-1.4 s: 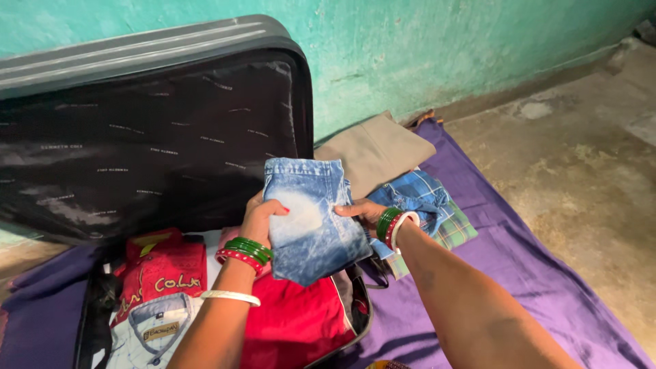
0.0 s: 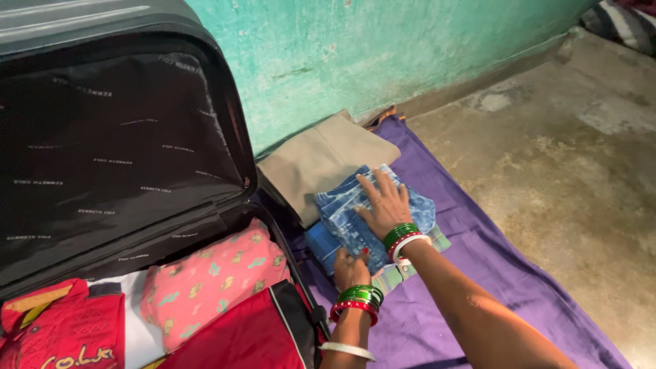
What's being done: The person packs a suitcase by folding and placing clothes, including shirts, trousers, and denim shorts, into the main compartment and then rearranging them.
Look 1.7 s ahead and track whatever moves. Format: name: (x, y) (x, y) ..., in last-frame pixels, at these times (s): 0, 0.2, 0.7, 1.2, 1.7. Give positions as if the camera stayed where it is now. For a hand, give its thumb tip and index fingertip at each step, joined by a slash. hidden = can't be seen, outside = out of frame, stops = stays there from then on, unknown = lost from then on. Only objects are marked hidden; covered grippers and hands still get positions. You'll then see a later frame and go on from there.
left hand: (370, 258)/(362, 255) (357, 256)/(348, 257) (375, 263)/(342, 212) stops
right hand: (356, 210)/(360, 175) (352, 215)/(361, 180) (357, 212)/(372, 176) (359, 212)/(374, 179) (358, 222)/(358, 195)

